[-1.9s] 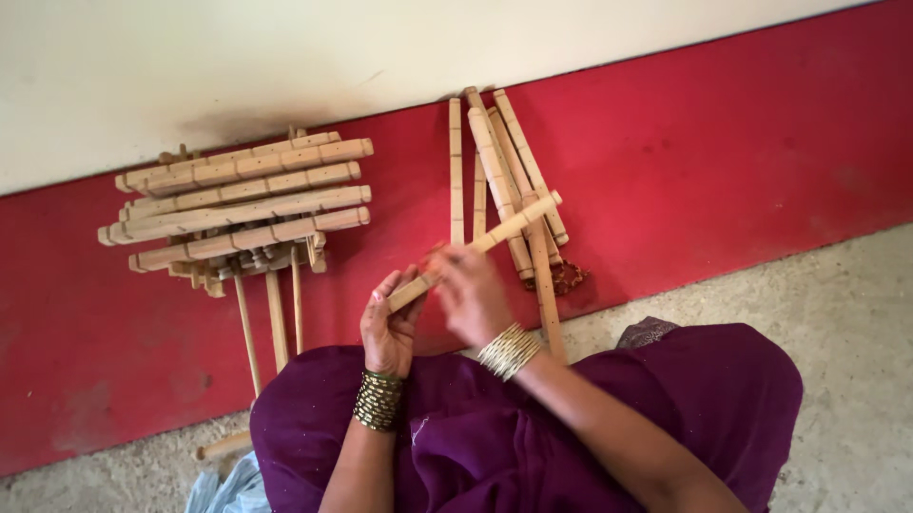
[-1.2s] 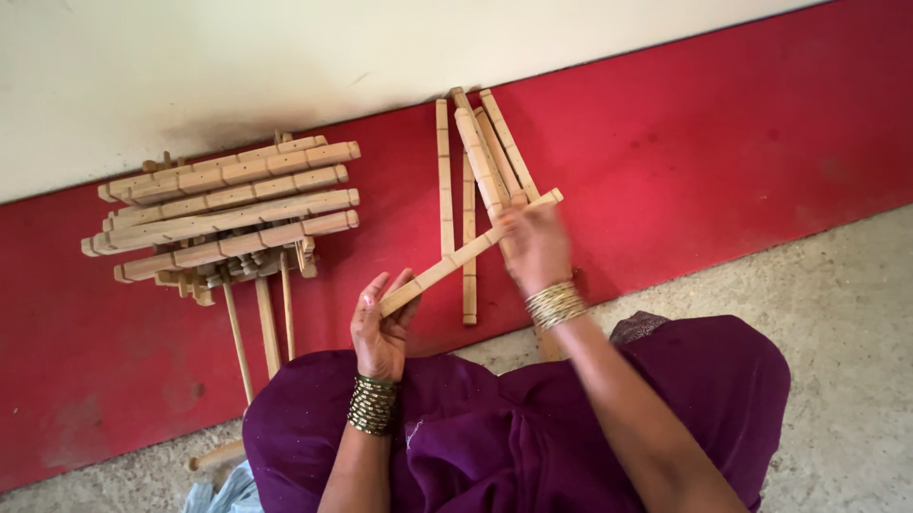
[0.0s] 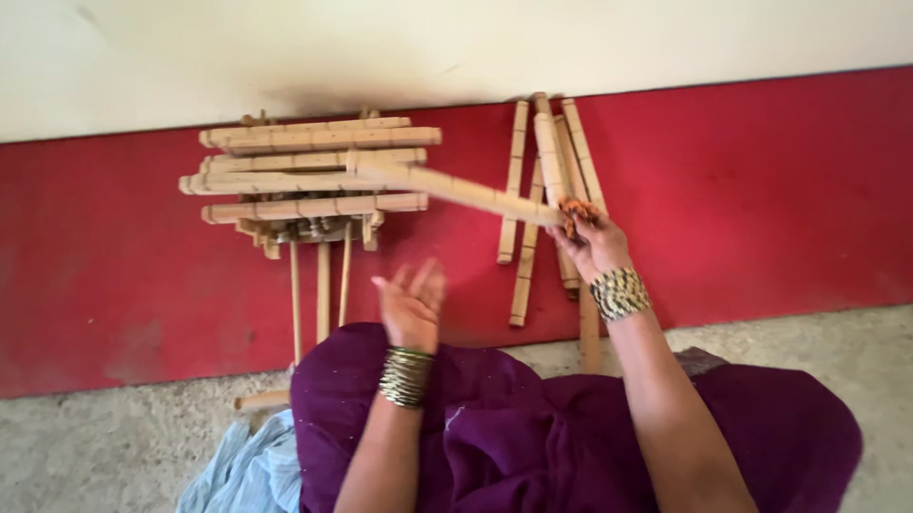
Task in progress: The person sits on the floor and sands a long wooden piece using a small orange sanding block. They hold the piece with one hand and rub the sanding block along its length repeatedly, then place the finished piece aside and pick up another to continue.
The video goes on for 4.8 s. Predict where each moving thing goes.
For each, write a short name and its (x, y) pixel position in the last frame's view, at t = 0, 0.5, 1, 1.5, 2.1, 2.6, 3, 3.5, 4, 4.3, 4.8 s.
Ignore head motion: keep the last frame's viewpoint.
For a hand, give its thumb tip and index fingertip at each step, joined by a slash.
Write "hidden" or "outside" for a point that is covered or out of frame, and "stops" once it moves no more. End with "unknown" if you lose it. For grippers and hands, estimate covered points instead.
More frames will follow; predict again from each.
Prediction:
grooved wooden stick: (456, 190) (327, 146) stops
grooved wooden stick: (528, 242) (528, 242) (528, 242) (540, 227) (547, 233) (577, 245) (552, 229) (570, 237) (566, 241) (563, 245) (555, 240)
small orange sanding pad: (576, 214) (440, 136) (482, 167) (577, 234) (493, 282) (612, 184) (481, 280) (583, 205) (531, 221) (588, 196) (489, 256)
left hand: (373, 278)/(409, 262) (406, 281)/(429, 271) (407, 278)/(431, 270) (526, 310)/(504, 267) (476, 284)/(493, 296) (478, 294)/(507, 286) (466, 281)/(483, 299) (475, 292)/(503, 291) (471, 291)/(500, 286) (471, 292)/(499, 286) (461, 297)/(485, 292)
right hand: (575, 214)/(570, 200) (436, 133)/(435, 125) (485, 164)/(481, 162) (578, 230)/(576, 230) (509, 279)/(497, 271) (617, 185)/(609, 179) (490, 289)/(480, 278) (588, 205)/(578, 202) (543, 225)/(540, 237) (591, 200)/(588, 197) (505, 256)/(493, 259)

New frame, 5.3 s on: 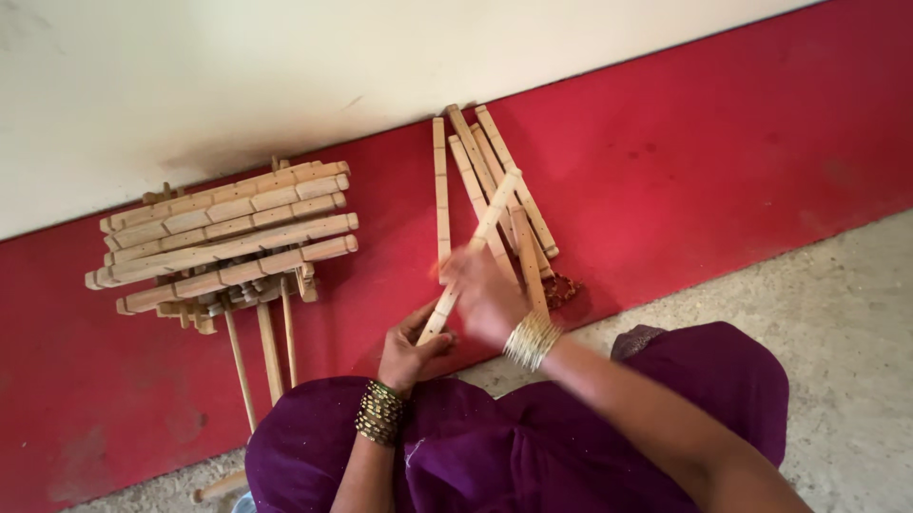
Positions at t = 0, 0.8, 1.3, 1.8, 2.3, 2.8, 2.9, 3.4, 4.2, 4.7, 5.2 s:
grooved wooden stick: (466, 256) (461, 264) (473, 268) (468, 267) (477, 266) (457, 251) (461, 257) (468, 264) (454, 274) (466, 277) (473, 278)
small orange sanding pad: (441, 268) (424, 287) (508, 196) (416, 312) (528, 191) (453, 248) (437, 259) (545, 178) (527, 214) (397, 317) (546, 206)
left hand: (448, 339)/(442, 304) (395, 306)/(434, 302) (386, 309)/(439, 301) (408, 311)/(424, 316) (413, 314)/(429, 309) (386, 317)/(402, 292) (394, 315)/(407, 294) (374, 310)/(388, 299) (364, 311)/(397, 302) (387, 321)/(418, 305) (390, 322)/(420, 304)
right hand: (462, 285)/(444, 274) (445, 305)/(432, 302) (512, 213)/(506, 207) (439, 335)/(423, 321) (531, 210)/(525, 203) (434, 318)/(418, 309) (461, 268)/(448, 265) (556, 185)/(554, 179) (538, 221)/(537, 217) (401, 344)/(399, 337) (547, 207)/(544, 202)

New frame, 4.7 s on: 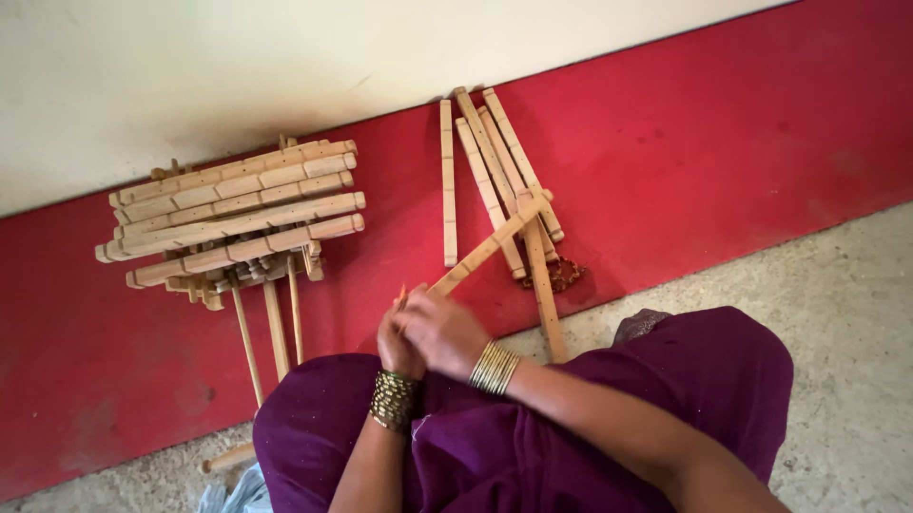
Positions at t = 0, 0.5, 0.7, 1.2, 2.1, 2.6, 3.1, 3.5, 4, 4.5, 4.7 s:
small orange sanding pad: (402, 296) (552, 190) (480, 225) (514, 210) (508, 225) (392, 300) (539, 205) (395, 293) (497, 228) (410, 281) (471, 236)
left hand: (391, 302)/(422, 288) (395, 303)/(425, 286) (393, 303)/(420, 287) (392, 302)/(418, 286) (399, 297)/(413, 277) (382, 295)/(419, 289) (369, 294)/(405, 291) (367, 297)/(400, 294) stops
right hand: (406, 324)/(404, 317) (553, 191)/(550, 186) (486, 255)/(475, 242) (522, 225)/(515, 216) (519, 233)/(512, 223) (417, 325)/(399, 307) (540, 215)/(531, 206) (425, 306)/(400, 294) (510, 242)/(493, 225) (430, 299)/(412, 280) (491, 251)/(467, 233)

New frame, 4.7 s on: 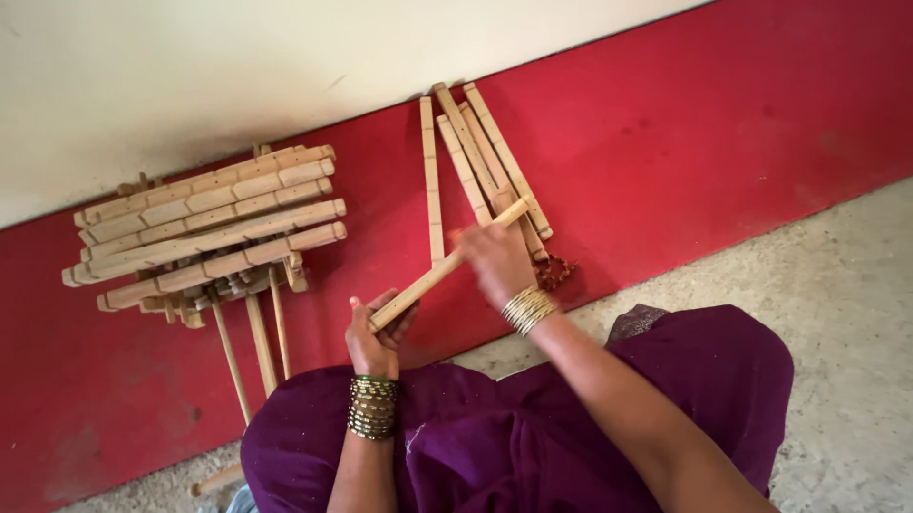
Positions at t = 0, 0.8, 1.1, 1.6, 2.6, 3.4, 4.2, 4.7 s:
grooved wooden stick: (449, 264) (461, 265) (462, 259) (450, 235) (455, 264) (457, 273) stops
small orange sanding pad: (458, 237) (484, 220) (488, 214) (448, 229) (503, 200) (494, 226) (520, 212) (396, 291)
left hand: (348, 301)/(394, 295) (383, 297)/(402, 296) (389, 299)/(401, 293) (369, 300)/(390, 289) (369, 302)/(390, 298) (366, 303)/(400, 303) (374, 300)/(408, 300) (376, 305)/(397, 300)
right hand: (479, 251)/(454, 234) (498, 235)/(481, 219) (498, 233)/(488, 212) (462, 244)/(434, 232) (516, 212)/(509, 215) (503, 243)/(495, 236) (530, 219)/(523, 214) (440, 305)/(411, 292)

